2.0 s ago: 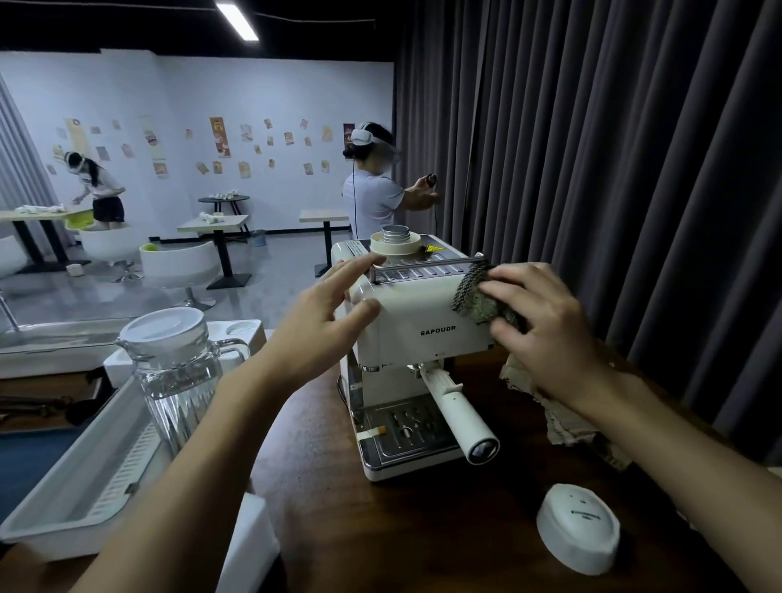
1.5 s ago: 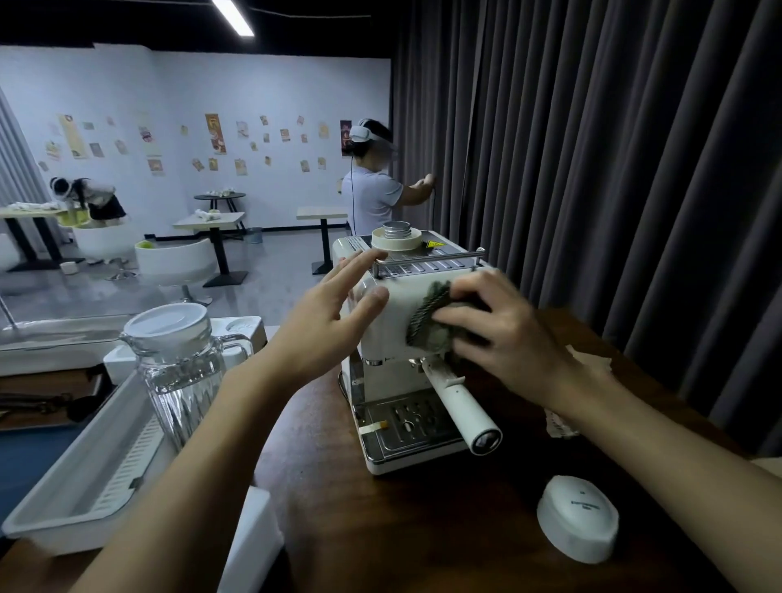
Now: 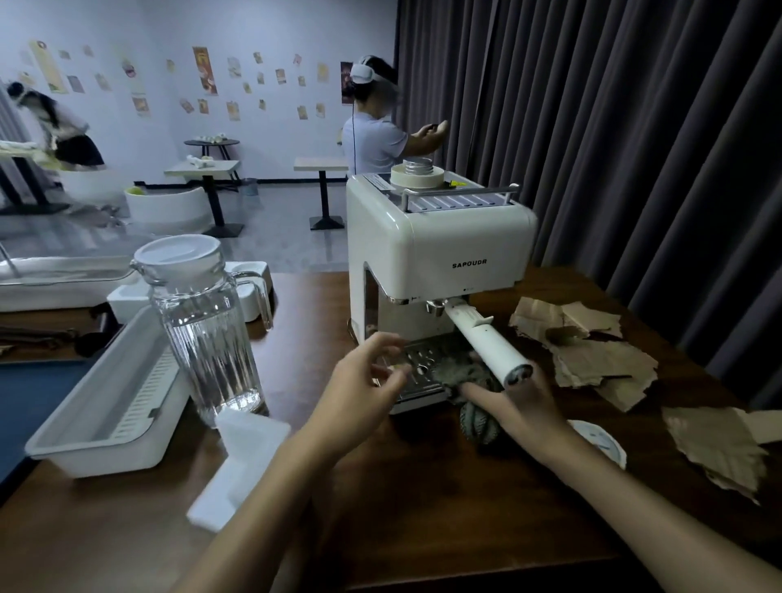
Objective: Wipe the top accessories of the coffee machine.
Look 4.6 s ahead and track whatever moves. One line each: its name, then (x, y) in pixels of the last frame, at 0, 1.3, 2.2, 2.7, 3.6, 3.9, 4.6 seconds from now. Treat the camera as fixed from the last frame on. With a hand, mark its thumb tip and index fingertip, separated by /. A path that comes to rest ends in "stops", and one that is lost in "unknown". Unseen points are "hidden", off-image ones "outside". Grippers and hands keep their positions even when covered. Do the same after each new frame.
dark green cleaning cloth: (470, 394) (434, 363) (418, 332) (384, 324) (398, 323) (395, 342) (391, 346)
left hand: (410, 367)/(415, 347) (395, 307)/(359, 230) (400, 290)/(390, 204) stops
right hand: (460, 388)/(469, 362) (432, 371)/(445, 346) (399, 334)/(423, 313) (371, 317)/(390, 310) (390, 321)/(407, 322) (376, 340)/(419, 315) (380, 353)/(395, 330)

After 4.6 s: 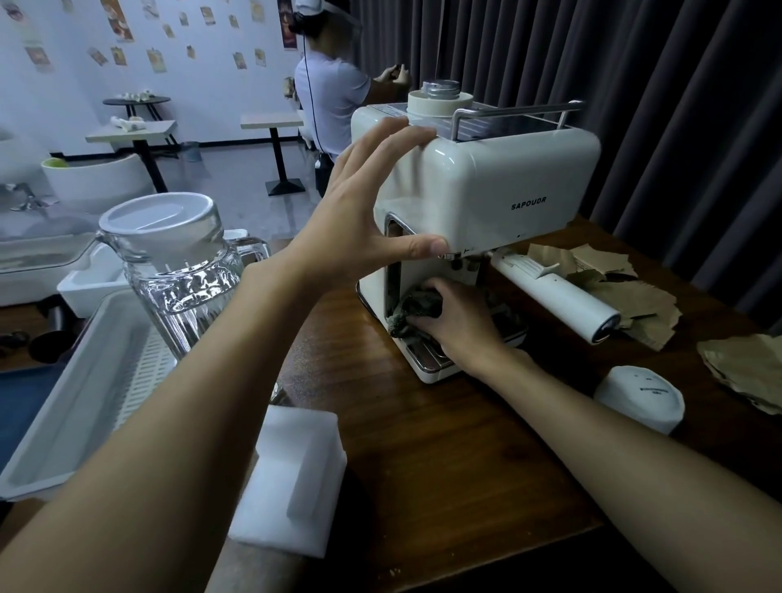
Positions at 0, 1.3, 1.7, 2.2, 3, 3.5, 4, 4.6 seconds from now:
dark green cleaning cloth: (415, 309) (457, 302) (457, 299) (468, 282) (457, 294) (457, 270) (456, 288) (447, 298)
left hand: (454, 244)/(432, 135) (521, 247)/(485, 145) (492, 238)/(463, 131) (489, 239)/(461, 131) (490, 240)/(459, 133) (456, 236)/(451, 126) stops
right hand: (406, 318)/(417, 291) (435, 314)/(460, 281) (441, 303)/(457, 279) (451, 287)/(462, 283) (448, 303)/(453, 284) (451, 277)/(456, 261) (452, 298)/(455, 277) (435, 308)/(443, 283)

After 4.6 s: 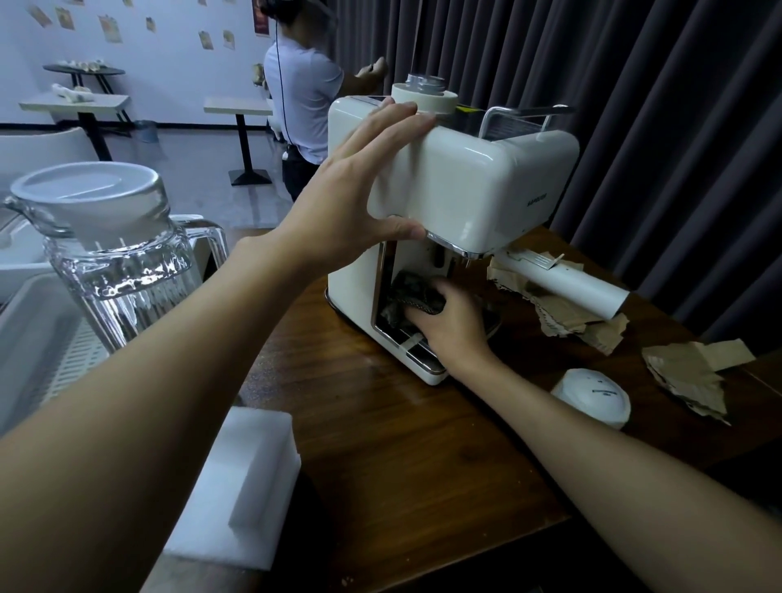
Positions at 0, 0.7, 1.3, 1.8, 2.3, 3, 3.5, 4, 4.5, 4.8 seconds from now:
dark green cleaning cloth: (412, 297) (399, 318) (415, 295) (420, 268) (435, 310) (448, 306) (450, 305) (426, 325) (428, 356) (470, 315)
left hand: (425, 231)/(422, 120) (423, 231)/(422, 121) (423, 230)/(422, 120) (424, 232)/(423, 121) (445, 231)/(426, 123) stops
right hand: (400, 307)/(408, 282) (379, 338)/(404, 291) (408, 287)/(417, 280) (422, 260)/(426, 259) (427, 304)/(438, 292) (440, 307)/(441, 297) (444, 302)/(443, 290) (416, 326)/(414, 313) (415, 356)/(418, 330) (463, 318)/(468, 300)

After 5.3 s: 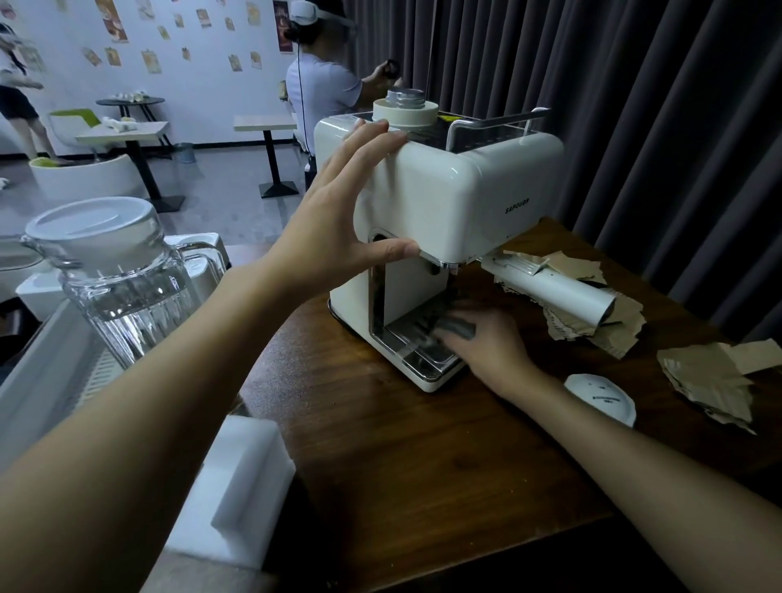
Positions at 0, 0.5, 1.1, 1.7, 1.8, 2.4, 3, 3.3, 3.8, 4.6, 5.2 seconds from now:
dark green cleaning cloth: (445, 326) (413, 331) (416, 333) (431, 347) (428, 358) (425, 356) (419, 361) (438, 354) (559, 357) (680, 293) (588, 205)
cream coffee machine: (429, 245) (427, 245) (428, 245) (428, 246) (427, 245) (423, 245) (415, 250) (416, 249) (432, 252) (444, 251) (442, 249)
left hand: (422, 246)/(397, 140) (422, 245)/(397, 139) (421, 243)/(396, 138) (422, 242)/(398, 137) (421, 243)/(397, 138) (417, 245)/(396, 138) (470, 218)/(434, 141) (471, 223)/(430, 143) (475, 222)/(434, 148) (483, 218)/(438, 152) (478, 221)/(432, 154)
right hand: (436, 331)/(439, 322) (400, 336)/(402, 316) (398, 342)/(402, 321) (419, 350)/(422, 328) (416, 359)/(419, 332) (415, 357)/(420, 330) (414, 356)/(418, 332) (433, 353)/(433, 331) (526, 354)/(522, 328) (576, 293)/(569, 269) (519, 221)/(536, 206)

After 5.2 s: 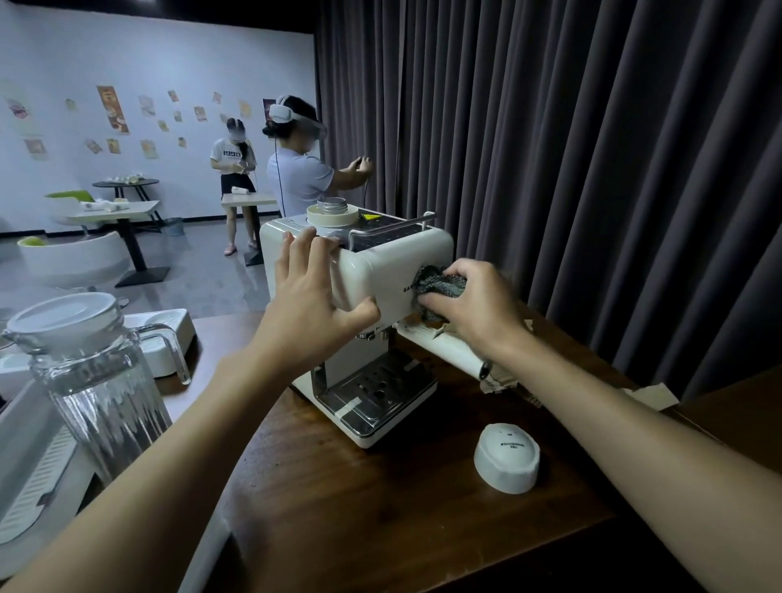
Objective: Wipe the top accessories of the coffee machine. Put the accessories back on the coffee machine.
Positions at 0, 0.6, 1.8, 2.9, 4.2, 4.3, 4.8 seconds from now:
dark green cleaning cloth: (436, 292) (422, 288) (433, 450) (440, 451) stops
white round cap: (507, 457) (507, 457) hidden (537, 376) (329, 185) (326, 190) (325, 192)
left hand: (373, 303)/(343, 251) (372, 301)/(343, 249) (420, 442)/(416, 426) (447, 311)/(457, 323) (340, 226)/(295, 220) (341, 225)/(295, 224) (339, 224)/(297, 227)
right hand: (419, 298)/(433, 285) (407, 291)/(420, 274) (429, 481)/(420, 423) (515, 385)/(521, 317) (320, 190)/(324, 149) (320, 197)/(321, 154) (316, 201)/(322, 158)

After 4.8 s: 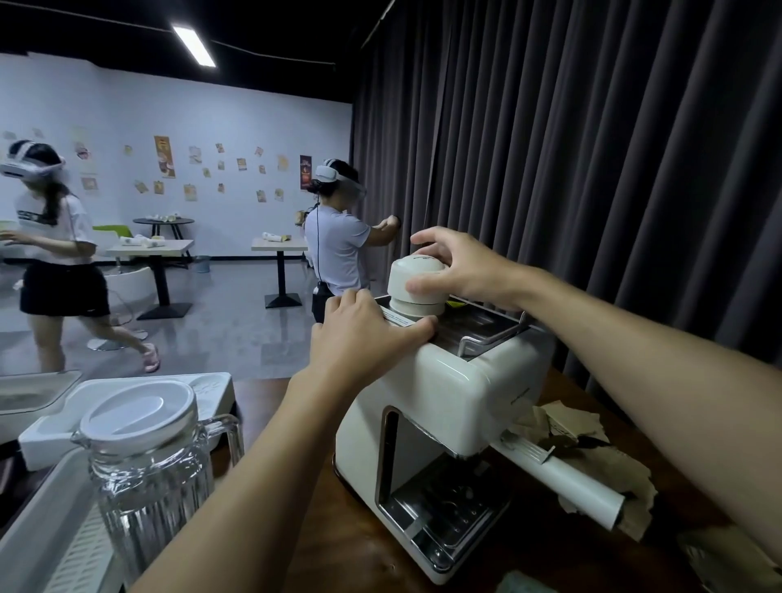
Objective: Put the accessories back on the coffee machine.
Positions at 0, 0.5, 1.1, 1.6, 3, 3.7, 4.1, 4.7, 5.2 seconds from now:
white round cap: (418, 280) (420, 283) (426, 287) (423, 289) (421, 289) (424, 289) (423, 290) (445, 299) (445, 299)
left hand: (434, 317)/(379, 312) (434, 316)/(380, 316) (435, 325)/(381, 303) (430, 324)/(376, 298) (429, 325)/(380, 301) (427, 324)/(377, 299) (426, 323)/(377, 299) (517, 380)/(439, 320) (451, 382)/(396, 321)
right hand: (407, 288)/(410, 241) (425, 269)/(431, 248) (422, 293)/(427, 251) (419, 297)/(430, 256) (400, 296)/(408, 255) (407, 297)/(411, 266) (400, 295)/(412, 265) (529, 344)/(507, 297) (494, 369)/(487, 314)

